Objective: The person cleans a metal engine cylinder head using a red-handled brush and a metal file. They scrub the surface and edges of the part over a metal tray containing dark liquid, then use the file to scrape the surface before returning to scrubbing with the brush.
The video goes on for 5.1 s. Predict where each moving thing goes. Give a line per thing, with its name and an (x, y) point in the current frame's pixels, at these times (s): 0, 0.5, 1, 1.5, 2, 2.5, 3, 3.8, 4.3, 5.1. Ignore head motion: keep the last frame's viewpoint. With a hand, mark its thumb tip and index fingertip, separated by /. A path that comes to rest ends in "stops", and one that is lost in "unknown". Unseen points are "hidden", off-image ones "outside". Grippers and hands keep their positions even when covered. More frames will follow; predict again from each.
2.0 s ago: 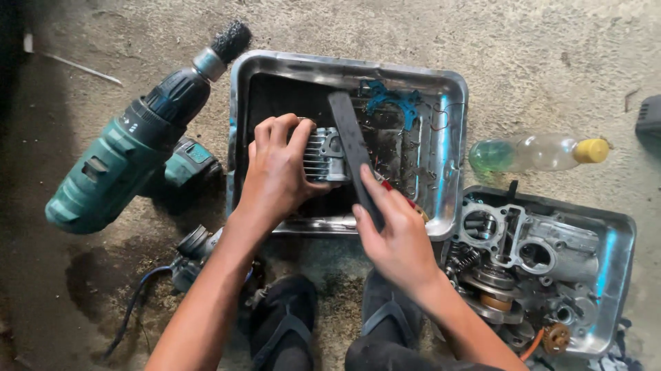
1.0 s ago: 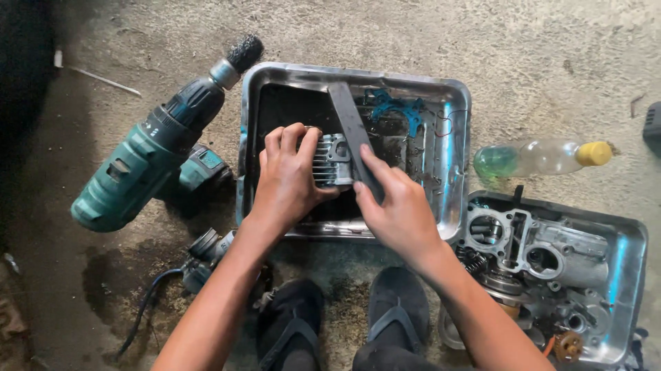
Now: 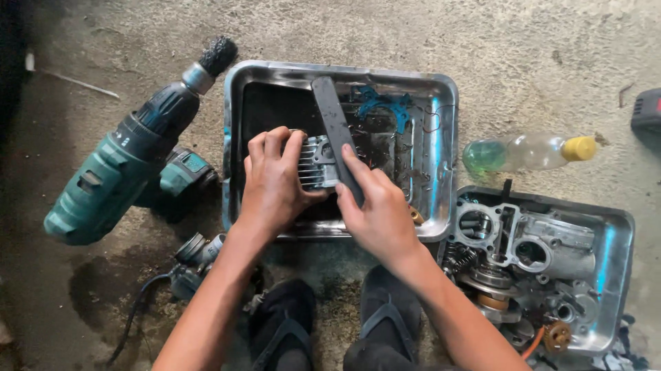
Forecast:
flat dark metal file: (338, 138) (343, 164) (382, 160) (387, 166) stops
small dark piece of sandpaper: hidden hidden hidden hidden (417, 173) (417, 172) (404, 162) (344, 146) (356, 130) (329, 146)
left hand: (319, 197)/(301, 133) (322, 196)/(302, 134) (320, 198)/(301, 136) (322, 196)/(302, 135) (319, 195)/(300, 136) (318, 195)/(299, 134) (317, 196)/(295, 134) (324, 176)/(309, 144) (337, 184)/(307, 144) (337, 189)/(297, 134)
right hand: (342, 198)/(349, 154) (345, 213)/(352, 169) (390, 186)/(398, 159) (417, 182)/(429, 174) (412, 181)/(424, 177) (408, 173)/(422, 167) (406, 164)/(411, 155) (349, 149)/(350, 135) (363, 134)/(363, 129) (331, 149)/(329, 140)

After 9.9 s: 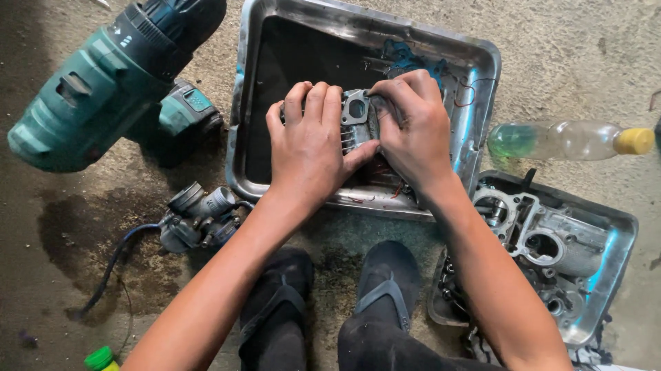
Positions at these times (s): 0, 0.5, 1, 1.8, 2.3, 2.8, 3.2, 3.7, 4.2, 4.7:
small dark piece of sandpaper: (377, 101) (379, 98) (378, 98) (383, 105) (382, 105) (383, 104) (384, 102) (385, 94) (372, 93) (359, 90)
left hand: (373, 146)/(334, 88) (375, 147)/(334, 88) (373, 147)/(335, 89) (376, 148)/(337, 87) (374, 150)/(339, 88) (374, 150)/(339, 89) (374, 150)/(339, 89) (376, 152)/(340, 89) (367, 152)/(329, 88) (359, 155)/(327, 91)
right hand: (380, 100)/(377, 90) (384, 104)/(380, 90) (382, 102)/(379, 92) (393, 110)/(382, 93) (387, 105)/(381, 95) (390, 109)/(382, 94) (392, 108)/(383, 92) (391, 98)/(391, 93) (375, 98)/(376, 92) (364, 95)/(363, 83)

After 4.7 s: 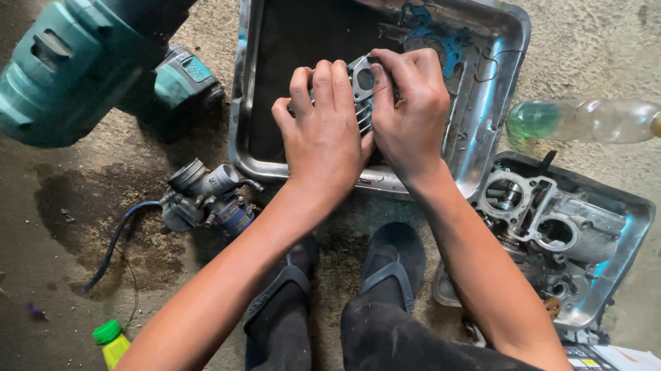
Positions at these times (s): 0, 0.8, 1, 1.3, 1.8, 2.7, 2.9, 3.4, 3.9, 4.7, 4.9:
left hand: (370, 134)/(336, 61) (359, 127)/(332, 62) (360, 129)/(331, 62) (353, 121)/(330, 62) (346, 114)/(328, 63) (345, 112)/(328, 63) (343, 109)/(327, 62) stops
right hand: (378, 66)/(378, 53) (377, 62)/(377, 47) (375, 63)/(377, 48) (374, 65)/(373, 50) (367, 73)/(365, 54) (372, 68)/(370, 50) stops

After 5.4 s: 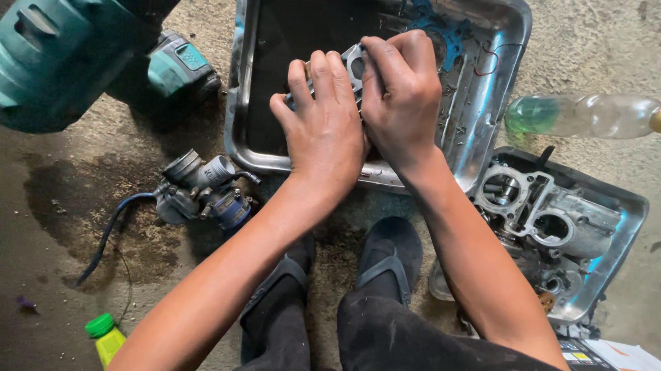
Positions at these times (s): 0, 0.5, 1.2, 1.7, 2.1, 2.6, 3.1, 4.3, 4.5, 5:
finned metal cylinder head: (354, 87) (357, 87) (356, 87) (356, 86) (356, 86) (346, 91) (334, 98) (375, 96) stops
small dark piece of sandpaper: (364, 49) (370, 48) (364, 51) (368, 45) (365, 49) (384, 74) (404, 99) (515, 141) (507, 131) hidden
left hand: (339, 102)/(326, 51) (341, 99)/(327, 52) (350, 112)/(328, 52) (349, 110)/(328, 52) (356, 120)/(328, 51) (371, 130)/(317, 47) (348, 149)/(273, 66) (370, 30)/(355, 39) (366, 25)/(340, 45) (375, 86)/(345, 38)
right hand: (370, 59)/(369, 40) (374, 58)/(374, 39) (370, 61)/(366, 42) (374, 57)/(372, 38) (372, 60)/(368, 42) (373, 75)/(362, 48) (402, 110)/(388, 89) (521, 149)/(530, 132) (511, 139)/(522, 124) (487, 121)/(498, 108)

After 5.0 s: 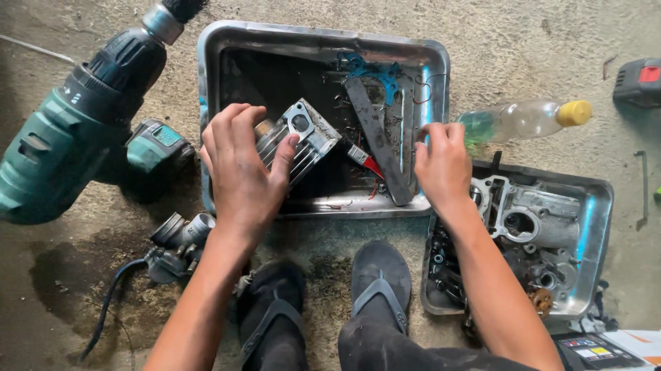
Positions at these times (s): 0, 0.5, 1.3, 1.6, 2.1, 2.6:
finned metal cylinder head: (294, 145) (295, 148) (292, 150) (293, 160) stops
red-handled brush: (371, 164) (371, 164) (370, 172) (380, 184) (409, 149) (418, 162)
left hand: (293, 140)/(258, 110) (313, 188)/(262, 118) (308, 191)/(262, 126) (292, 203)/(277, 131) (298, 207)/(261, 114) (299, 197)/(271, 126)
right hand: (419, 145)/(425, 132) (393, 173)/(403, 159) (379, 185)/(389, 177) (397, 203)/(396, 189) (387, 147)/(384, 141) (390, 161)/(385, 152)

